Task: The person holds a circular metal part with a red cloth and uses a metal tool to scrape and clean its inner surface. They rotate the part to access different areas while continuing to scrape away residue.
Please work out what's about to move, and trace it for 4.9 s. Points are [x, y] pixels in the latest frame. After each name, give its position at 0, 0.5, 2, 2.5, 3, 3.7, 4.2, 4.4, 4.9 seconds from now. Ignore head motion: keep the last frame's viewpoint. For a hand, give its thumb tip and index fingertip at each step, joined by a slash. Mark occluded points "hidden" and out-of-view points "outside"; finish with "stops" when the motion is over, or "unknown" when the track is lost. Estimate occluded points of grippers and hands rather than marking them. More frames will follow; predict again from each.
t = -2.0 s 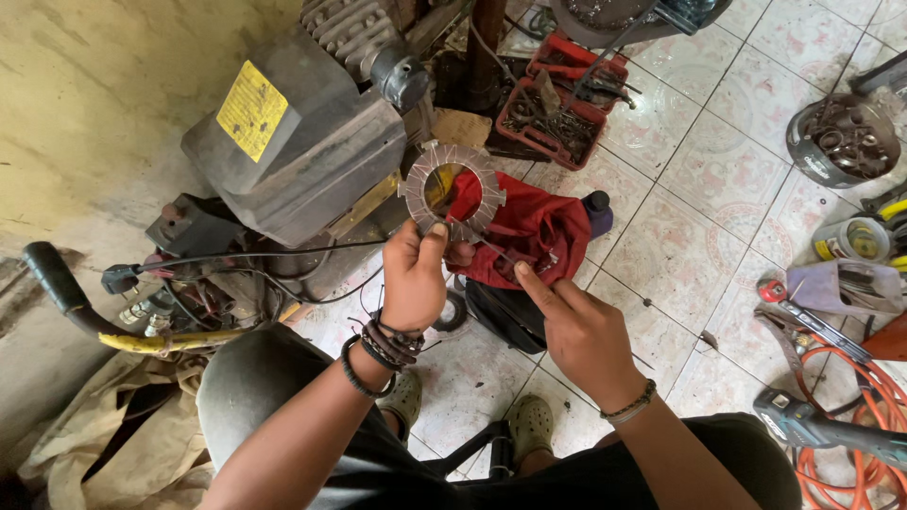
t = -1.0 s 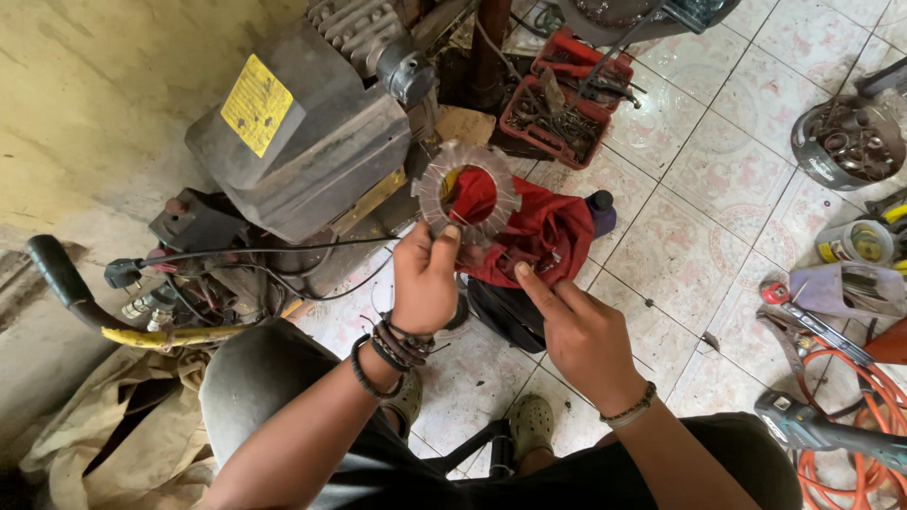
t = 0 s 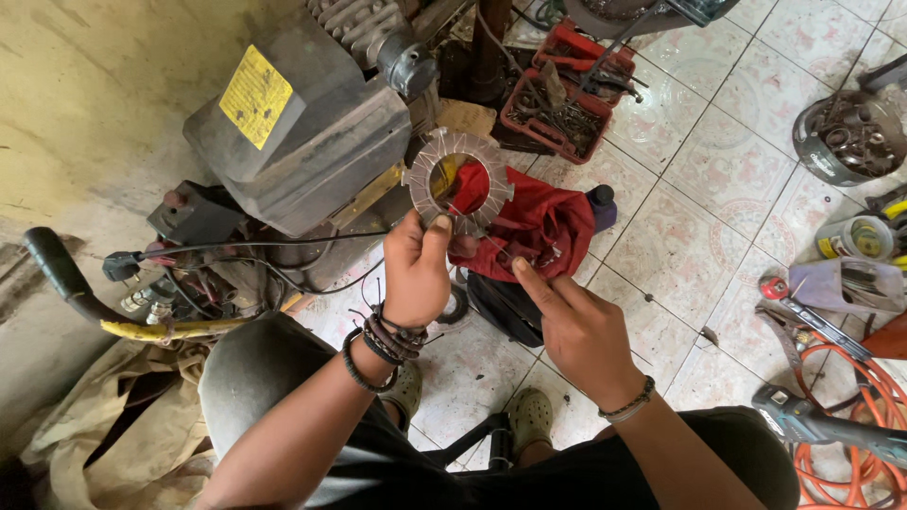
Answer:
toothed metal clutch plate ring: [458, 181] [479, 181] [451, 170] [468, 183] [468, 184] [478, 195] [459, 188] [461, 187] [483, 206]
thin metal scraping blade: [488, 238] [544, 239] [500, 236] [491, 231] [494, 233] stops
left hand: [444, 220]/[465, 239] [448, 226]/[460, 238] [436, 210]/[457, 218] [454, 221]/[474, 234] [459, 223]/[478, 238] [461, 230]/[479, 245] [450, 224]/[470, 236] [449, 226]/[467, 241] [467, 240]/[486, 256]
right hand: [558, 298]/[517, 266] [594, 301]/[579, 273] [573, 299]/[533, 264] [565, 297]/[522, 260] [567, 299]/[527, 263] [563, 300]/[522, 266] [559, 300]/[521, 265] [564, 300]/[524, 267] [556, 302]/[518, 267]

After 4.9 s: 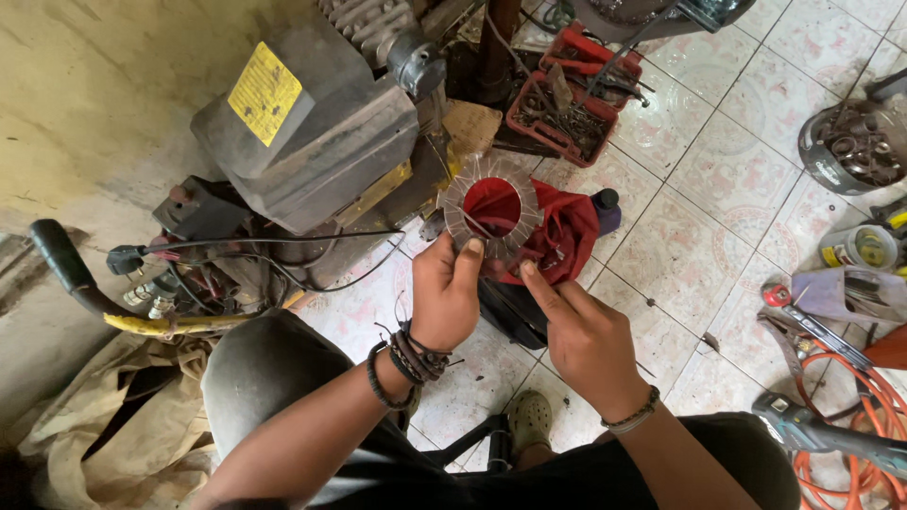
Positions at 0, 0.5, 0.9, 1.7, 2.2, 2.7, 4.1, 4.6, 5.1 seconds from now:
toothed metal clutch plate ring: [490, 207] [473, 187] [485, 195] [465, 183] [476, 191] [487, 197] [471, 187] [467, 182] [456, 178]
left hand: [473, 240]/[492, 257] [458, 225]/[479, 242] [467, 228]/[486, 245] [454, 221]/[474, 241] [466, 227]/[480, 245] [469, 233]/[487, 255] [459, 227]/[482, 247] [451, 221]/[474, 244] [443, 219]/[467, 239]

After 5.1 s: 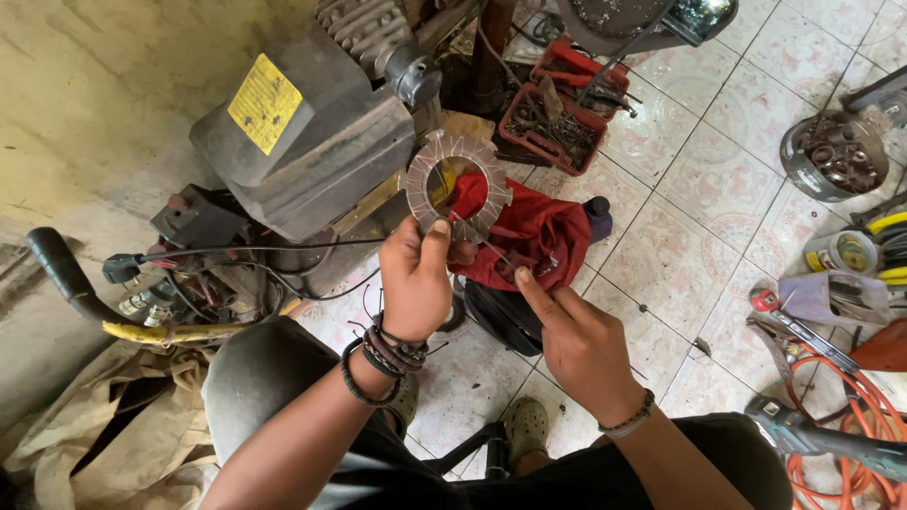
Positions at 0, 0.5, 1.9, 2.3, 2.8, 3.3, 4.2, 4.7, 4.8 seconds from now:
toothed metal clutch plate ring: [456, 186] [449, 183] [470, 195] [479, 202] [462, 189] [467, 191] [501, 198] [488, 193] [484, 192]
thin metal scraping blade: [489, 245] [494, 243] [491, 247] [488, 242] [498, 249] [493, 244] [523, 237] [519, 228] [519, 228]
left hand: [444, 225]/[467, 245] [435, 222]/[461, 242] [452, 228]/[457, 258] [463, 234]/[474, 260] [446, 227]/[464, 258] [451, 225]/[464, 253] [469, 241]/[475, 254] [469, 233]/[487, 245] [467, 230]/[482, 240]
right hand: [556, 309]/[520, 274] [562, 304]/[524, 268] [563, 311]/[525, 277] [553, 306]/[522, 275] [568, 316]/[531, 279] [566, 314]/[526, 276] [588, 296]/[555, 267] stops

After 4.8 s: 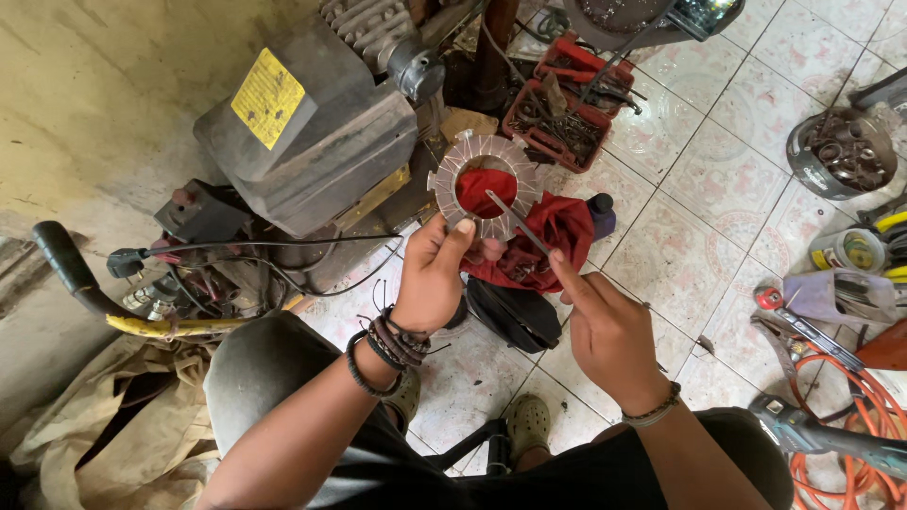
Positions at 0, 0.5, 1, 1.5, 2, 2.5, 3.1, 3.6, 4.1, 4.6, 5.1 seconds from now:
toothed metal clutch plate ring: [485, 186] [484, 191] [480, 225] [509, 239] [541, 137] [543, 107] [559, 127] [514, 118] [524, 138] [537, 158] [528, 152]
thin metal scraping blade: [520, 222] [521, 225] [514, 252] [527, 251] [583, 173] [586, 158] [579, 190] [566, 205] [563, 215] [554, 225] [550, 222]
left hand: [467, 224]/[482, 234] [468, 225]/[484, 230] [472, 257]/[477, 279] [497, 262]/[510, 276] [525, 165]/[534, 181] [520, 144]/[532, 157] [533, 160]/[546, 179] [495, 156]/[510, 166] [499, 175]/[516, 187] [514, 190]/[527, 208] [501, 188]/[518, 204]
right hand: [588, 295]/[553, 254] [580, 300]/[550, 256] [565, 333]/[544, 273] [558, 332]/[546, 272] [617, 265]/[607, 203] [644, 260]/[618, 197] [632, 289]/[607, 230] [624, 295]/[589, 237] [623, 305]/[589, 249] [611, 311]/[581, 254] [604, 311]/[574, 255]

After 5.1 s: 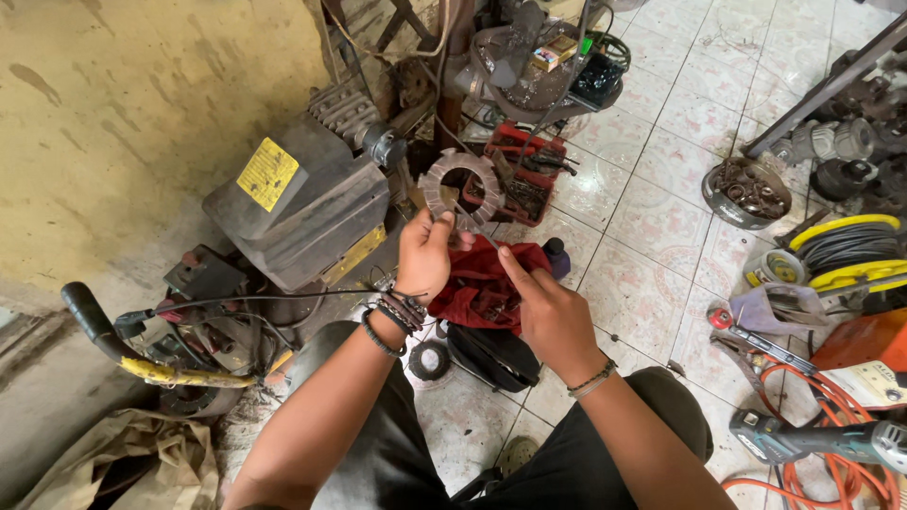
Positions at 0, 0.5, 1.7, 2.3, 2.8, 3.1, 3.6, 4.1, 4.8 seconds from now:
toothed metal clutch plate ring: [462, 188] [470, 195] [458, 191] [444, 185] [459, 191] [453, 190] [436, 183] [455, 193] [457, 193]
left hand: [447, 216]/[461, 226] [453, 221]/[468, 232] [446, 216]/[460, 230] [433, 213]/[449, 226] [444, 218]/[460, 232] [439, 217]/[454, 229] [424, 211]/[443, 222] [441, 220]/[454, 231] [441, 220]/[456, 234]

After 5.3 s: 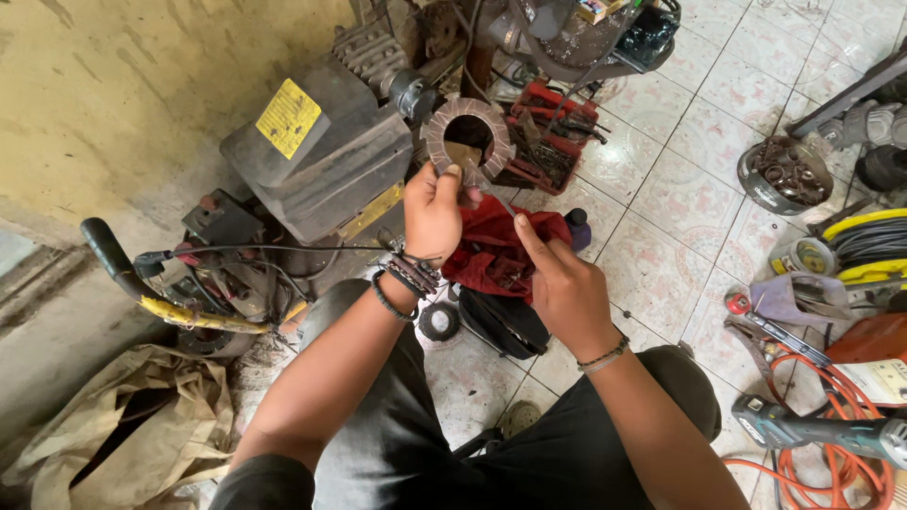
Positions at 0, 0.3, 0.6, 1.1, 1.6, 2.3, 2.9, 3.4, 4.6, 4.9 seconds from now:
toothed metal clutch plate ring: [468, 139] [467, 140] [464, 138] [488, 153] [468, 143] [496, 159] [494, 161] [482, 150] [470, 144] [471, 145]
left hand: [452, 168]/[469, 183] [454, 169]/[471, 184] [446, 168]/[462, 181] [470, 181]/[483, 194] [453, 171]/[468, 185] [477, 187]/[492, 200] [475, 188]/[490, 205] [464, 181]/[479, 195] [455, 174]/[472, 189] [455, 174]/[472, 189]

